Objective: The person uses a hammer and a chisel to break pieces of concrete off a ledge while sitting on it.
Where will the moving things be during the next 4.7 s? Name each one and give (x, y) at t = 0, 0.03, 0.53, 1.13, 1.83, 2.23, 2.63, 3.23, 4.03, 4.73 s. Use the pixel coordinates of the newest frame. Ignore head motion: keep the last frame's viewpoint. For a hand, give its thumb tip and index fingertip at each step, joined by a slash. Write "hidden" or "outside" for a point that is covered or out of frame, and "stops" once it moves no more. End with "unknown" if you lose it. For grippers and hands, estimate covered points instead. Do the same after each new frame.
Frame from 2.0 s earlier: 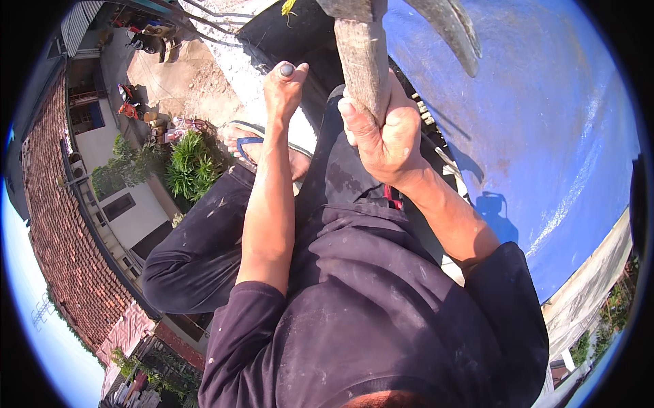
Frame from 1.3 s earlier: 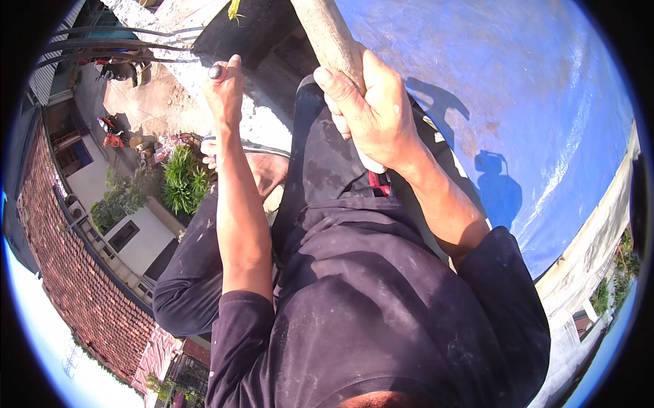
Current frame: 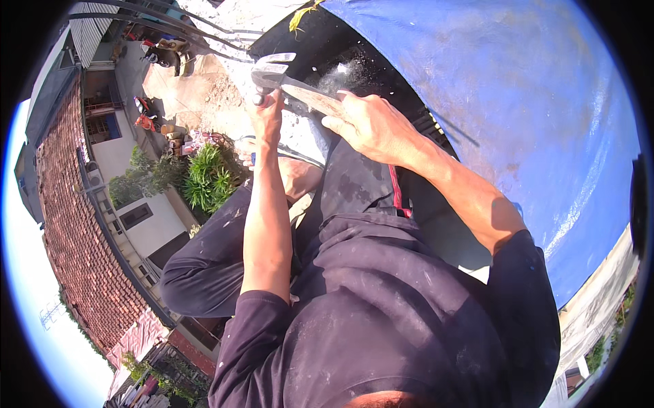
claw hammer with wooden handle: (312, 98) (313, 96) (362, 71) (413, 56) (399, 87) (342, 78) (361, 77) (380, 38) (352, 95) (437, 28)
steel chisel with red grip: (261, 100) (262, 100) (317, 94) (325, 91) (309, 85) (290, 89) (266, 95) (288, 84) (307, 87) (304, 68)
left hand: (281, 89)/(280, 94) (281, 89)/(279, 95) (330, 82)/(323, 93) (335, 80)/(328, 86) (322, 77)/(315, 85) (304, 82)/(301, 92) (282, 80)/(279, 94) (307, 77)/(300, 90) (331, 88)/(326, 87) (325, 69)/(310, 81)
right hand: (330, 121)/(342, 110) (330, 122)/(342, 110) (365, 103)/(383, 107) (406, 86)/(405, 92) (372, 119)/(376, 112) (342, 116)/(357, 111) (359, 107)/(380, 114) (359, 68)/(369, 67) (355, 111)/(370, 115) (427, 31)/(412, 36)

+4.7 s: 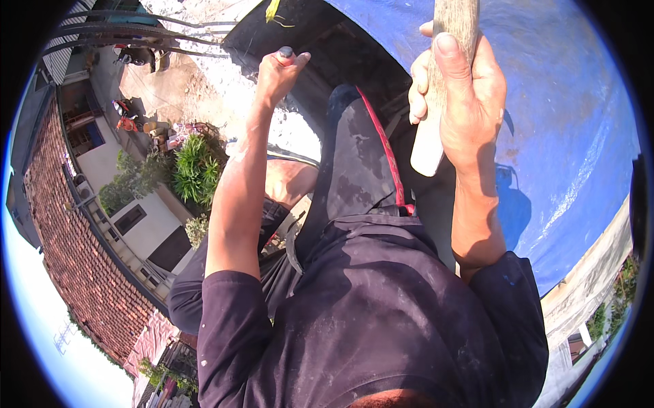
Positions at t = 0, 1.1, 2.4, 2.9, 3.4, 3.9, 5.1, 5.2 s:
claw hammer with wooden handle: (456, 26) (364, 45) (329, 71) (351, 53) (349, 67) (327, 94) (330, 100) (346, 92)
steel chisel with red grip: (285, 58) (280, 74) (266, 91) (281, 79) (279, 83) (277, 86) (260, 95) (253, 97)
left hand: (308, 57)/(292, 72) (305, 72)/(292, 81) (289, 83)/(278, 95) (305, 79)/(292, 88) (301, 81)/(292, 89) (303, 78)/(295, 86) (278, 85)/(274, 95) (265, 80)/(264, 94)
right hand: (446, 31)/(421, 30) (355, 85)/(368, 82) (335, 113)/(353, 103) (338, 95)/(359, 91) (336, 106)/(351, 99) (335, 113)/(351, 107) (338, 120)/(355, 119) (350, 118)/(366, 120)

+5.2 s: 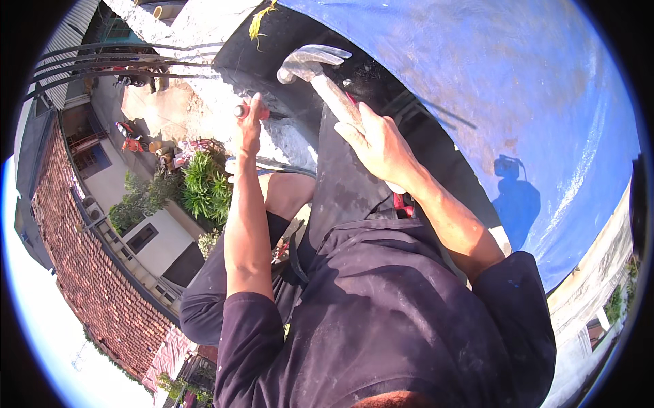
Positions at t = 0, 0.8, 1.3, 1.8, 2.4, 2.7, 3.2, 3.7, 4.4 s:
claw hammer with wooden handle: (335, 99) (334, 48) (300, 88) (305, 90) (291, 78) (292, 89) (301, 98) (345, 77) (303, 59)
steel chisel with red grip: (248, 112) (260, 90) (269, 88) (271, 90) (266, 92) (265, 94) (268, 96) (252, 80) (260, 84)
left hand: (258, 94)/(259, 109) (281, 83)/(273, 96) (289, 81)/(281, 94) (287, 88)/(285, 95) (281, 92)/(279, 100) (280, 95)/(280, 98) (286, 90)/(281, 98) (270, 68)/(267, 83) (280, 78)/(274, 91)
right hand: (341, 125)/(359, 126) (330, 81)/(339, 82) (308, 102)/(327, 99) (313, 107)/(331, 104) (295, 112)/(315, 106) (303, 118)/(320, 110) (313, 120)/(332, 117) (342, 101)/(356, 110) (301, 94)/(320, 87)

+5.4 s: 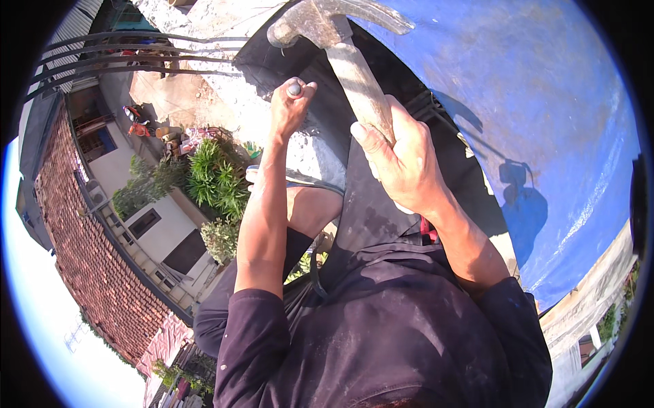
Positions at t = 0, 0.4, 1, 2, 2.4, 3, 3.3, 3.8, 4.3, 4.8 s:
claw hammer with wooden handle: (356, 79) (332, 90) (336, 91) (374, 100) (323, 121) (346, 107) (369, 104) (358, 82) (331, 101) (334, 109)
steel chisel with red grip: (294, 92) (298, 90) (295, 90) (279, 88) (232, 110) (265, 90) (290, 92) (290, 98) (293, 102) (290, 104)
left hand: (313, 84)/(305, 96) (317, 91)/(310, 97) (312, 92)/(304, 98) (298, 81)/(293, 94) (216, 95)/(222, 106) (283, 75)/(279, 91) (311, 89)/(300, 100) (312, 94)/(306, 99) (313, 100)/(309, 98) (310, 106)/(307, 101)
right hand: (354, 127)/(370, 122) (338, 127)/(356, 120) (346, 123)/(367, 121) (374, 135)/(390, 129) (332, 131)/(342, 126) (341, 117)/(351, 126) (366, 121)/(377, 129) (358, 117)/(374, 113) (344, 123)/(362, 116) (345, 143)/(361, 127)

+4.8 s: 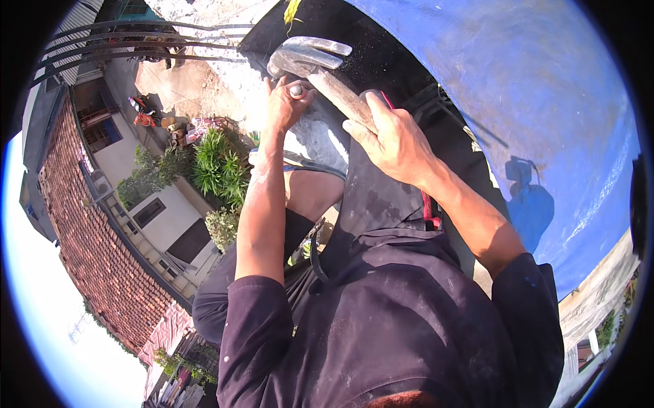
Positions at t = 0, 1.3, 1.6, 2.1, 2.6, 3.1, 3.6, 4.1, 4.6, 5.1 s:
claw hammer with wooden handle: (338, 94) (348, 96) (347, 78) (363, 75) (361, 86) (342, 75) (334, 72) (346, 57) (359, 51) (345, 63)
steel chisel with red grip: (296, 92) (297, 95) (303, 88) (308, 86) (303, 72) (312, 73) stops
left hand: (316, 95)/(313, 90) (316, 96)/(314, 91) (319, 91)/(316, 88) (320, 90)/(313, 87) (319, 77)/(309, 78) (327, 74)/(311, 75) (323, 76)/(309, 74) stops
right hand: (349, 127)/(365, 113) (349, 126)/(363, 107) (352, 111)/(370, 99) (360, 104)/(372, 96) (356, 109)/(374, 119) (341, 94)/(357, 97) (332, 91)/(344, 91) (336, 83)/(350, 83) (346, 75)/(359, 78) (333, 87)/(349, 88)

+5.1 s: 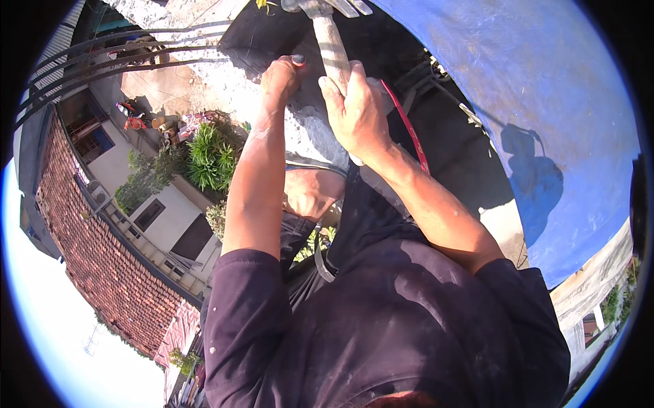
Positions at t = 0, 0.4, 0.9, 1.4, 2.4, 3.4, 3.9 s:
claw hammer with wooden handle: (333, 53) (341, 50) (326, 75) (326, 59) (347, 67) (339, 60) (323, 56)
steel chisel with red grip: (296, 62) (297, 63) (300, 64) (296, 67) (305, 67) (289, 53) (291, 50)
right hand: (322, 81)/(340, 79) (325, 80)/(342, 78) (329, 94)/(346, 91) (321, 86)/(339, 83) (340, 81)/(350, 86) (331, 76)/(340, 82) (323, 77)/(340, 71)

